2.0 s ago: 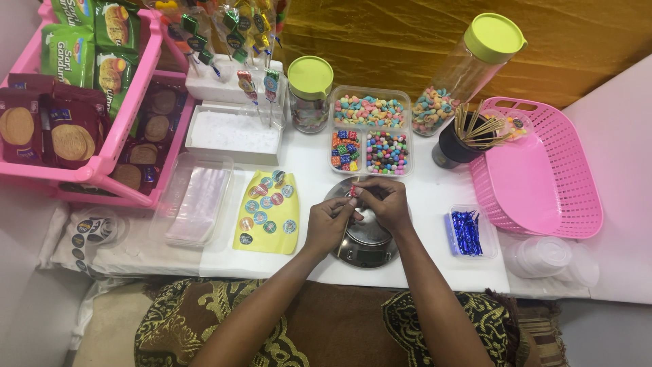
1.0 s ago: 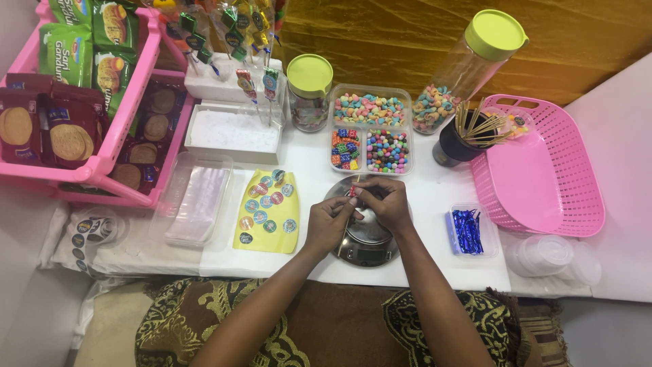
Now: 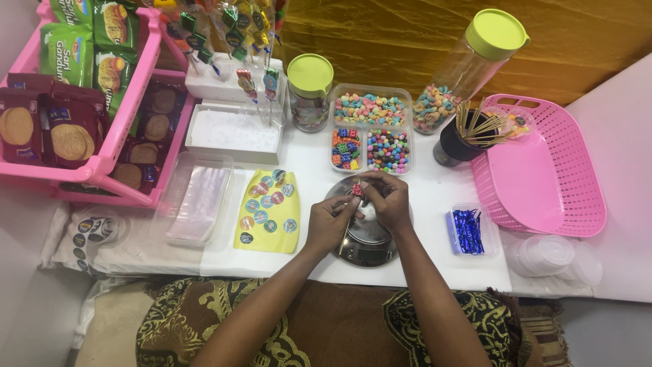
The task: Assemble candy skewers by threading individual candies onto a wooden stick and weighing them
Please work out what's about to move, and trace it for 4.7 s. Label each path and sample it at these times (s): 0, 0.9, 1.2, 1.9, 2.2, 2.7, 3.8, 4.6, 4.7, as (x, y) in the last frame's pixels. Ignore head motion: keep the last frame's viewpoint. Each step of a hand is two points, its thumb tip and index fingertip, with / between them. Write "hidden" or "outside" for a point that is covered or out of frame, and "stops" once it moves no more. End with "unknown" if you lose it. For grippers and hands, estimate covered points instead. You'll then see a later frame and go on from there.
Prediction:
right hand: (360, 184)/(356, 174) (359, 185)/(363, 168) (360, 184)/(366, 168) (355, 188)/(360, 176) (359, 185)/(359, 176) (380, 172)/(370, 170) (373, 174)/(370, 176) (353, 195)/(354, 181) (354, 194)/(354, 183)

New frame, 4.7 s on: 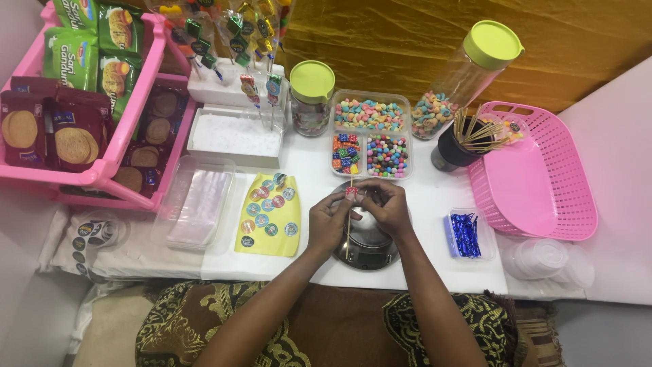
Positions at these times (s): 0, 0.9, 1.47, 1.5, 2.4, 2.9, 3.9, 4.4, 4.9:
left hand: (354, 194)/(353, 194) (355, 194)/(354, 196) (355, 195)/(354, 197) (355, 195)/(354, 197) (359, 201)/(357, 203) stops
right hand: (355, 199)/(355, 187) (357, 167)/(354, 158) (346, 164)/(351, 162) (347, 164)/(351, 162) (370, 177)/(368, 168) (369, 177)/(369, 171) (369, 175)/(369, 174) (363, 180)/(365, 178) (361, 182)/(363, 179)

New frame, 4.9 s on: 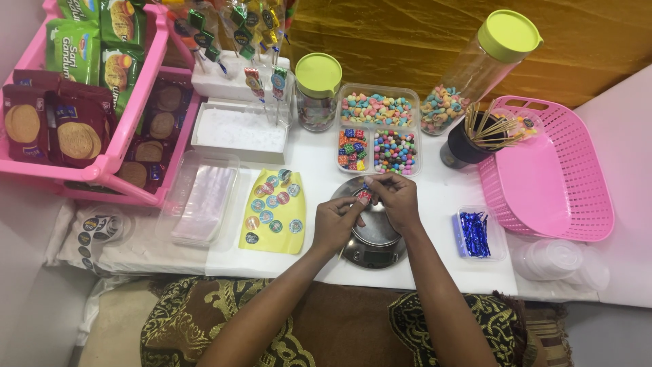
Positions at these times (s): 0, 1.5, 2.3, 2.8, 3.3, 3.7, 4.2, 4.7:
right hand: (367, 179)/(369, 176) (372, 180)/(370, 187) (374, 179)/(365, 181) (373, 178)/(365, 178) (378, 176)/(370, 177) (382, 173)/(374, 170) (370, 183)/(367, 176) (365, 184)/(366, 177)

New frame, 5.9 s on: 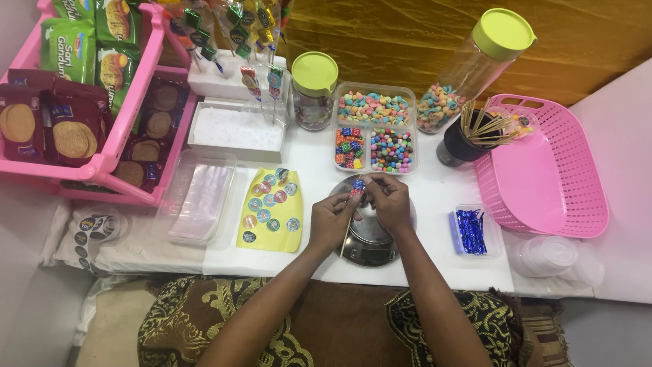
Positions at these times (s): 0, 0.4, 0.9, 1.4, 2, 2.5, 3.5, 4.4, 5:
red dice candy: (356, 193) (355, 194) (355, 194) (355, 195) (351, 193) (353, 194) (367, 202) stops
blue dice candy: (359, 183) (357, 184) (357, 185) (357, 185) (352, 183) (354, 185) (371, 193) (369, 191) (367, 189)
orange dice candy: hidden hidden hidden hidden hidden (365, 156) (373, 172) (371, 176) (369, 178)
left hand: (360, 195)/(358, 197) (360, 195)/(358, 197) (361, 196)/(358, 199) (360, 196)/(358, 199) (355, 195)/(354, 197) (357, 195)/(355, 198) (372, 207)/(369, 204) stops
right hand: (366, 181)/(362, 180) (375, 172)/(367, 165) (346, 152)/(345, 153) (352, 153)/(350, 147) (338, 160)/(345, 159) (364, 156)/(371, 149) (377, 170)/(377, 167) (373, 172)/(373, 168) (368, 175)/(370, 172)

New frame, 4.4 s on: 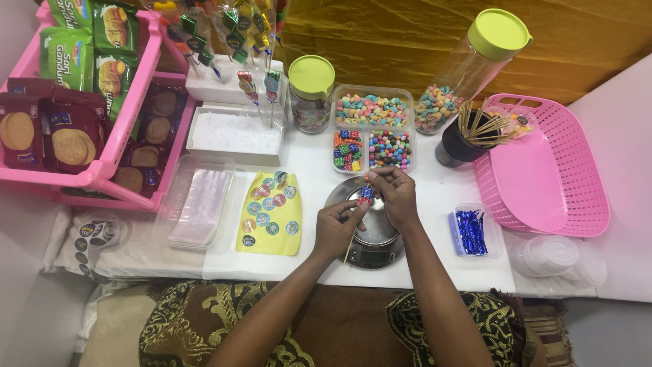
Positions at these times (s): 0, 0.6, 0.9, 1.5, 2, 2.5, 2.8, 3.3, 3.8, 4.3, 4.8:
wooden skewer: (357, 223) (356, 223) (356, 223) (354, 221) (351, 222) (354, 220) (355, 223) (377, 240) (387, 230) (399, 207) (399, 209)
red dice candy: (364, 202) (363, 200) (363, 201) (361, 201) (357, 200) (359, 199) (361, 203) (371, 221) (376, 217) (383, 206) (383, 206)
blue dice candy: (367, 193) (365, 191) (365, 191) (363, 192) (359, 191) (361, 190) (363, 193) (368, 212) (369, 208) stops
orange dice candy: (369, 177) (367, 180) (367, 179) (363, 182) (360, 182) (362, 180) (365, 184) (364, 202) stops
left hand: (369, 206)/(367, 204) (368, 205)/(366, 203) (368, 204)/(366, 203) (364, 205)/(359, 193) (362, 203)/(357, 193) (365, 200)/(361, 194) (365, 204)/(363, 198) (376, 239)/(364, 193) (381, 228)/(358, 198) (360, 215)/(358, 196) (360, 211)/(359, 199)
right hand: (372, 173)/(371, 170) (367, 177)/(368, 174) (367, 178)/(368, 174) (368, 179)/(365, 175) (365, 178)/(362, 178) (362, 214)/(362, 176) (362, 217)/(367, 179) (376, 232)/(364, 197) (380, 224)/(379, 205) (387, 213)/(381, 199) (394, 210)/(394, 206)

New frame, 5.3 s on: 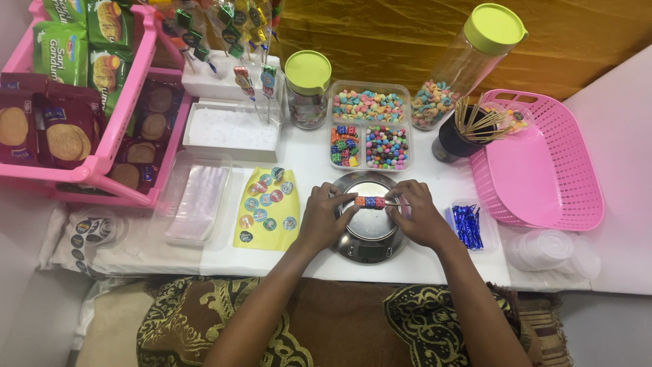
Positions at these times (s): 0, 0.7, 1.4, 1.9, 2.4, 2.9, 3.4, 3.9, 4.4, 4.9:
right hand: (390, 212)/(388, 198) (379, 209)/(378, 197) (373, 207)/(373, 196) (372, 209)/(371, 197) (366, 208)/(365, 197) (374, 211)/(374, 195) (400, 216)/(404, 227) (413, 206)/(414, 216) (424, 203)/(430, 194) (425, 201)/(427, 192)

